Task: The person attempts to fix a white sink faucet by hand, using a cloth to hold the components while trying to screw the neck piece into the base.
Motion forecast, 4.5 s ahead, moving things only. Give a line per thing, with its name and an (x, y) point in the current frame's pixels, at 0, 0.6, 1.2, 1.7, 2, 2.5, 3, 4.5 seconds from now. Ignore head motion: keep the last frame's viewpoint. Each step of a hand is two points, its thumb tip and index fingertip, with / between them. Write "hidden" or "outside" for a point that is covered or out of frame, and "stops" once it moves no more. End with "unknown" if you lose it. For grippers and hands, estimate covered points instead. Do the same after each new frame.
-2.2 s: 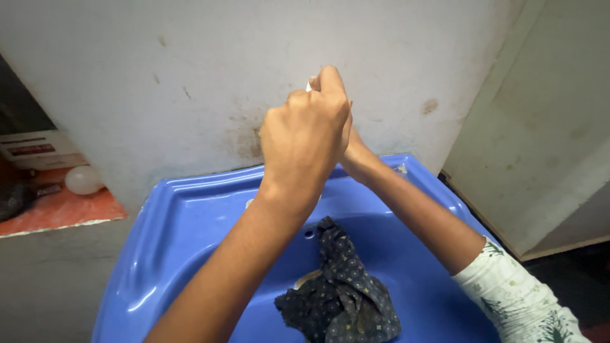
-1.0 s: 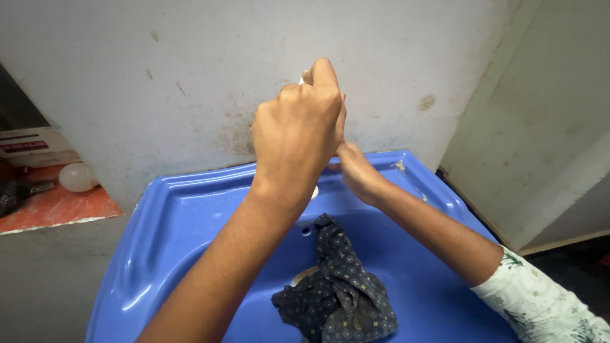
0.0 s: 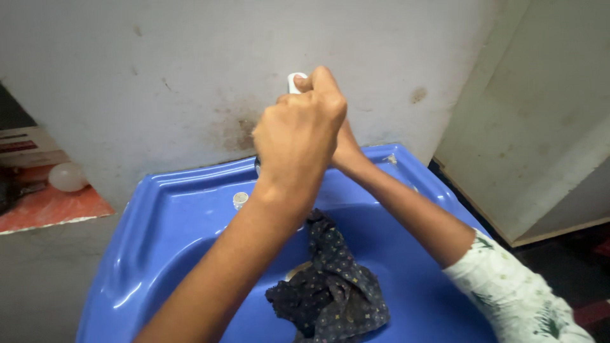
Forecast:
white curved faucet spout: (295, 83) (293, 81) (315, 110) (302, 110) (309, 114) (308, 115) (297, 115) (301, 113)
left hand: (302, 94)/(306, 97) (302, 84)/(308, 101) (286, 94)/(287, 95) (301, 156)/(289, 138) (290, 146)/(282, 131) (264, 95)/(269, 123) (316, 154)/(299, 143) (305, 123)/(288, 125)
right hand: (287, 116)/(297, 96) (285, 135)/(282, 106) (289, 102)/(303, 79) (281, 98)/(298, 81) (282, 101)/(299, 82) (280, 104)/(299, 85) stops

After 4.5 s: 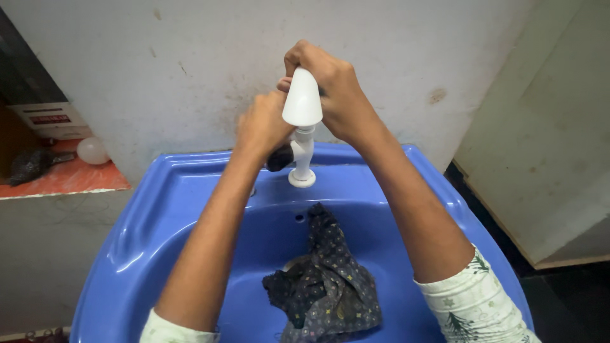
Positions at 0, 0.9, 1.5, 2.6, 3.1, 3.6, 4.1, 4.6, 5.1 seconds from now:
white curved faucet spout: (302, 99) (299, 100) (299, 96) (301, 96) (301, 99) (305, 96) (306, 94) (301, 93) (297, 88)
left hand: (307, 110)/(292, 111) (297, 121)/(293, 112) (298, 151)/(292, 124) (294, 130)/(296, 116) (270, 90)/(280, 103) (259, 74)/(270, 107) (279, 82)/(280, 99) (302, 127)/(304, 121) (298, 102)/(296, 99)
right hand: (278, 84)/(296, 72) (274, 83)/(291, 71) (278, 82)/(296, 69) (279, 81)/(297, 69) (278, 84)/(297, 69) (282, 80)/(299, 70) (284, 78)/(300, 66) (281, 78)/(299, 66) (296, 88)/(304, 47)

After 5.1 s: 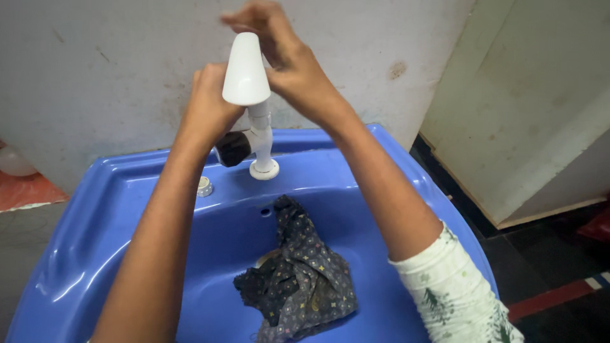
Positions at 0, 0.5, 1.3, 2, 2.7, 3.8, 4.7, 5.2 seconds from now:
white curved faucet spout: (246, 71) (260, 67) (261, 68) (264, 64) (264, 63) (266, 62) stops
left hand: (249, 88)/(247, 84) (251, 83)/(247, 67) (252, 83)/(250, 68) (250, 85)/(248, 73) (257, 86)/(249, 77) (258, 84)/(250, 77) (259, 87)/(249, 81) (263, 84)/(253, 72)
right hand: (240, 71)/(242, 22) (257, 126)/(255, 94) (260, 132)/(250, 102) (250, 117)/(252, 87) (265, 127)/(258, 91) (254, 129)/(247, 93) (284, 75)/(267, 89) (262, 124)/(249, 92)

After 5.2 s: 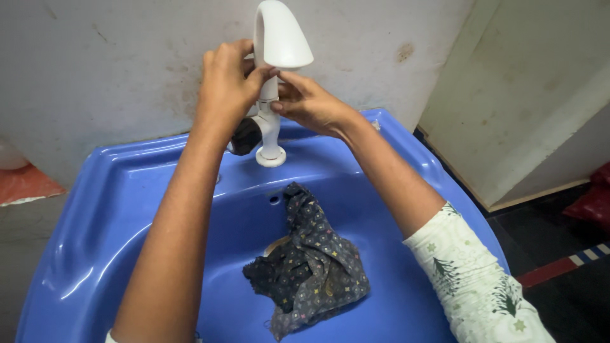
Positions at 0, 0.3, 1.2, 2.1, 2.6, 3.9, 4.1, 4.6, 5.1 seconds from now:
right hand: (271, 109)/(256, 76) (263, 114)/(257, 83) (271, 109)/(260, 75) (265, 114)/(271, 80) (262, 98)/(276, 68) (260, 110)/(258, 88) (267, 103)/(259, 72) (262, 113)/(260, 66) (251, 121)/(256, 73)

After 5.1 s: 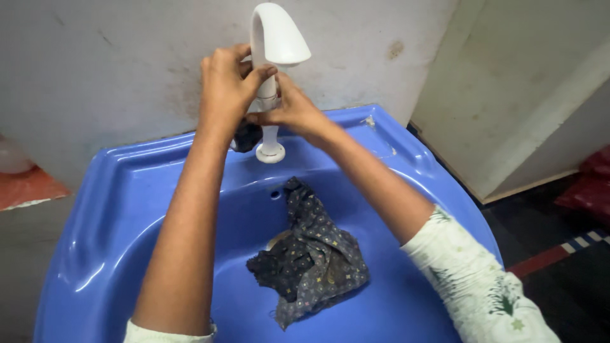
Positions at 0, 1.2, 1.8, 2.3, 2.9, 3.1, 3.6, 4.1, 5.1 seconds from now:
right hand: (248, 120)/(252, 73) (253, 106)/(273, 91) (266, 105)/(257, 81) (249, 108)/(255, 87) (252, 107)/(264, 89) (257, 105)/(255, 83) (261, 108)/(260, 83) (252, 106)/(249, 77) (267, 106)/(260, 72)

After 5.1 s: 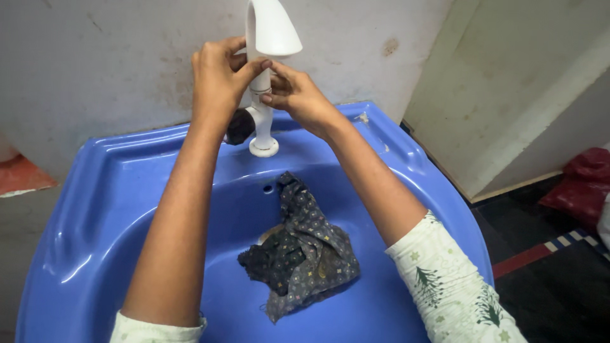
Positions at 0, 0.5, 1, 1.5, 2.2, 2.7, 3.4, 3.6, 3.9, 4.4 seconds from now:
right hand: (263, 98)/(257, 64) (254, 101)/(255, 60) (250, 101)/(267, 78) (260, 96)/(261, 58) (255, 100)/(258, 64) (263, 96)/(253, 63) (259, 97)/(258, 60) (245, 100)/(261, 64) (264, 95)/(258, 61) (251, 98)/(249, 63)

